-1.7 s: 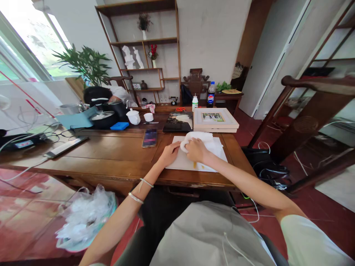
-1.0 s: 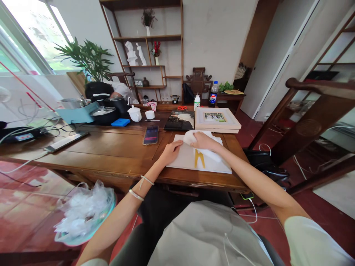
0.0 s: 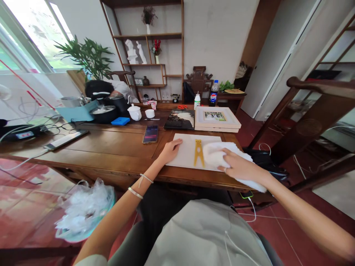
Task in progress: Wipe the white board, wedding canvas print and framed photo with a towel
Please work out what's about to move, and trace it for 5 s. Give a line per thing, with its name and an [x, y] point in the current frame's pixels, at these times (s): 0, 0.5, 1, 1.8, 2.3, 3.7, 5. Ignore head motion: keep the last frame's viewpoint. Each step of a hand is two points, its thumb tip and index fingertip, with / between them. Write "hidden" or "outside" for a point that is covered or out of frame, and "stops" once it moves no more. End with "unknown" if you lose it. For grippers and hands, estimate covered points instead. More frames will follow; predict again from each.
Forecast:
white towel: [229, 160] [221, 142] [228, 166] [227, 165] [200, 140] [204, 140] [203, 153]
right hand: [218, 167]/[221, 167] [211, 142]/[213, 142] [221, 174]/[224, 173] [220, 174]/[225, 175] [190, 149]/[187, 149] [193, 146]/[192, 145] [195, 162]/[195, 161]

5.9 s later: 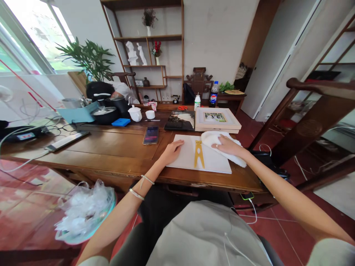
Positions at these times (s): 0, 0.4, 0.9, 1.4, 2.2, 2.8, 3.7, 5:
white towel: [221, 144] [227, 160] [224, 154] [217, 146] [207, 146] [208, 162] [200, 156] [188, 139]
right hand: [213, 145]/[215, 144] [218, 165]/[220, 163] [214, 158]/[217, 158] [205, 140]/[208, 142] [196, 153]/[200, 153] [203, 176]/[203, 175] [190, 175]/[189, 170] [182, 136]/[183, 132]

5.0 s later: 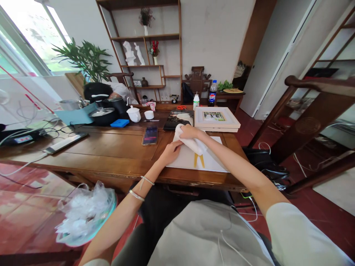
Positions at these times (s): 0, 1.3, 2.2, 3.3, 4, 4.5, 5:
white towel: [187, 139] [222, 146] [223, 151] [206, 152] [205, 158] [192, 147] [212, 150]
left hand: [180, 147]/[186, 143] [180, 147]/[185, 143] [180, 147]/[185, 143] [180, 147]/[186, 143] [180, 147]/[186, 143] [169, 144]/[172, 138] [174, 145]/[175, 140]
right hand: [181, 136]/[182, 132] [220, 159]/[213, 157] [222, 164]/[216, 165] [204, 167]/[198, 167] [193, 171]/[191, 170] [182, 160]/[180, 159] [211, 165]/[204, 167]

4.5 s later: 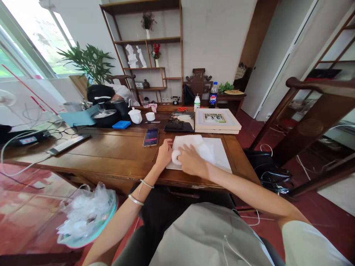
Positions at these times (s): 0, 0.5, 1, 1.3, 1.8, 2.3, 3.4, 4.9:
white towel: [192, 149] [213, 152] [207, 151] [247, 139] [226, 137] [233, 136] [225, 149] [225, 149]
white wedding photo board with couple portrait: [199, 154] [197, 153] [194, 149] [209, 130] [198, 148] [175, 156] [170, 154] [177, 120]
black wedding print with bride in gown: [180, 123] [180, 123] [180, 123] [180, 123] [180, 123] [180, 123] [178, 118] [204, 79]
left hand: [169, 146]/[172, 140] [174, 147]/[175, 141] [167, 136]/[169, 132] [179, 151]/[176, 142] [182, 161]/[182, 152] [157, 172]/[157, 164] [159, 168]/[157, 161] [174, 125]/[170, 123]
right hand: [182, 162]/[180, 161] [211, 167]/[204, 169] [200, 168]/[198, 171] [222, 145]/[223, 138] [220, 135]/[212, 139] [235, 153]/[227, 148] [178, 133]/[175, 124] [236, 102]/[232, 92]

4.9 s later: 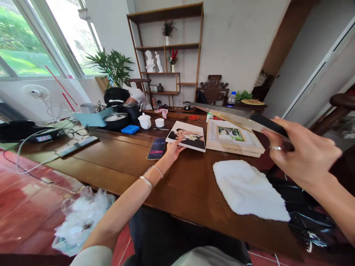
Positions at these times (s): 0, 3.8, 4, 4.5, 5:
white towel: [248, 188] [288, 187] [248, 184] [260, 175] [247, 184]
black wedding print with bride in gown: [244, 120] hidden hidden [215, 182] [210, 182]
right hand: [271, 132]/[269, 120] [292, 195]/[296, 205] [257, 199]/[259, 207] [277, 198]/[270, 203] [259, 201]/[236, 191]

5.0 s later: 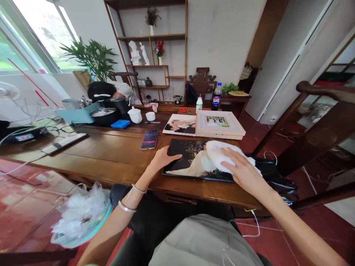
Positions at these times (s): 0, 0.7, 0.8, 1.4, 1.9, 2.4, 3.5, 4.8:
white towel: [227, 156] [226, 156] [226, 157] [222, 149] [221, 172] [220, 157] [219, 145] [213, 154]
right hand: [237, 169]/[220, 165] [232, 170]/[215, 165] [232, 171]/[215, 165] [223, 158]/[211, 151] [226, 192]/[209, 187] [220, 170]/[208, 166] [215, 155]/[209, 150] [206, 166]/[198, 161]

